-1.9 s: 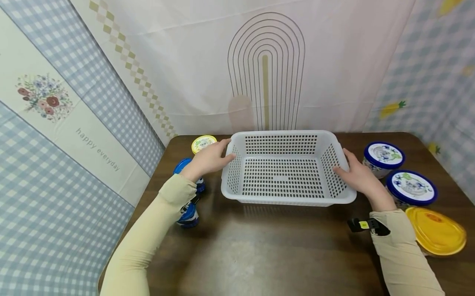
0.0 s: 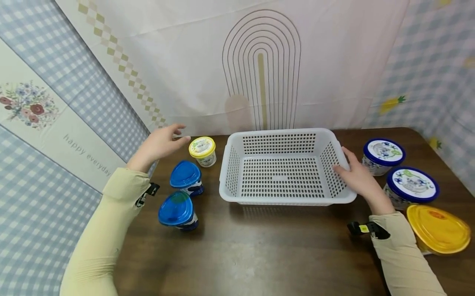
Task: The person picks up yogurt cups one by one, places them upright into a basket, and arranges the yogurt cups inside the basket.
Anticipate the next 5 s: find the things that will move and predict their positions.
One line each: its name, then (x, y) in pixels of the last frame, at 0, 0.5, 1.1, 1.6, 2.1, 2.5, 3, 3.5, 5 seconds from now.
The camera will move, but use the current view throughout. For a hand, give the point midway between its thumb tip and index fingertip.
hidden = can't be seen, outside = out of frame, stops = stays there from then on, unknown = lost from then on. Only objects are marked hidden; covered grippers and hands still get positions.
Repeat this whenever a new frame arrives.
small yogurt cup with yellow-rimmed lid: (203, 151) (203, 151) (203, 151) (205, 151) (206, 151) (206, 151) (207, 151) (208, 151) (251, 137)
left hand: (190, 132) (199, 134) (202, 144) (206, 146) (206, 148) (206, 150) (205, 150) (206, 149) (244, 134)

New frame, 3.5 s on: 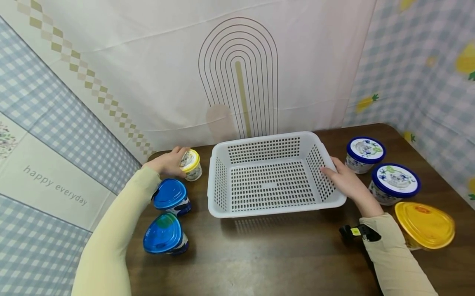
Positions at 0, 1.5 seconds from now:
small yogurt cup with yellow-rimmed lid: (191, 164) (230, 146)
left hand: (190, 161) (229, 143)

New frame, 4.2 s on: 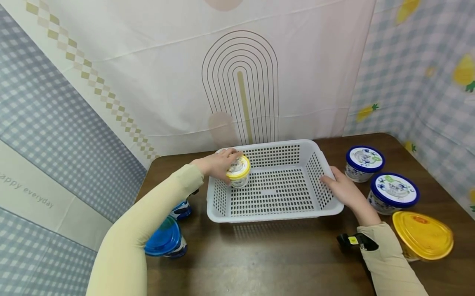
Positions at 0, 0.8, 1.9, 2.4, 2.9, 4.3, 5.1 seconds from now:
yogurt cup with blue triangular lid: (182, 209) (182, 209) (182, 209) (166, 206) (164, 204) (162, 192) (178, 152)
left hand: (239, 167) (203, 147) (167, 189) (170, 194) (171, 194) (166, 181) (180, 139)

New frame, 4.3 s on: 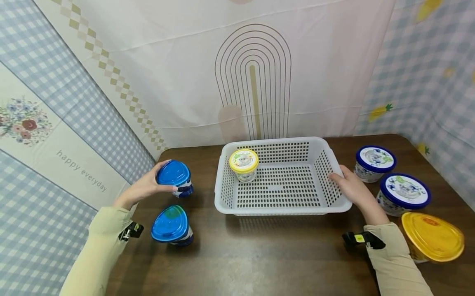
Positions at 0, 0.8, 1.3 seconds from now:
yogurt cup with blue triangular lid: (176, 178) (192, 139) (227, 132)
left hand: (175, 172) (191, 132) (227, 124)

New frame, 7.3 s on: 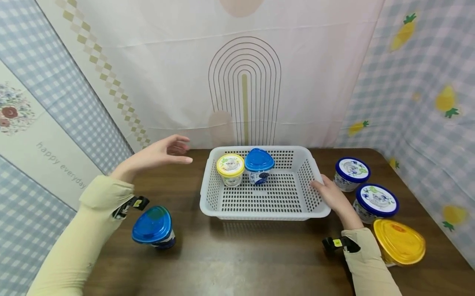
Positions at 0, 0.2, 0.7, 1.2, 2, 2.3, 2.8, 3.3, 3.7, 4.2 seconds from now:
yogurt cup with green-marked blue triangular lid: (155, 228) (155, 228) (155, 228) (155, 228) (161, 222) (161, 221) (161, 213) (165, 184) (185, 156) (237, 133)
left hand: (192, 150) (177, 159) (142, 179) (139, 203) (150, 220) (153, 220) (148, 208) (149, 176) (172, 146) (230, 123)

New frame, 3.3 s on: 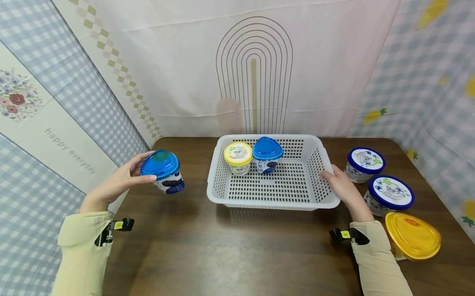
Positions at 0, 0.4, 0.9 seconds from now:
yogurt cup with green-marked blue triangular lid: (163, 171) (185, 142) (242, 121)
left hand: (157, 164) (179, 134) (237, 112)

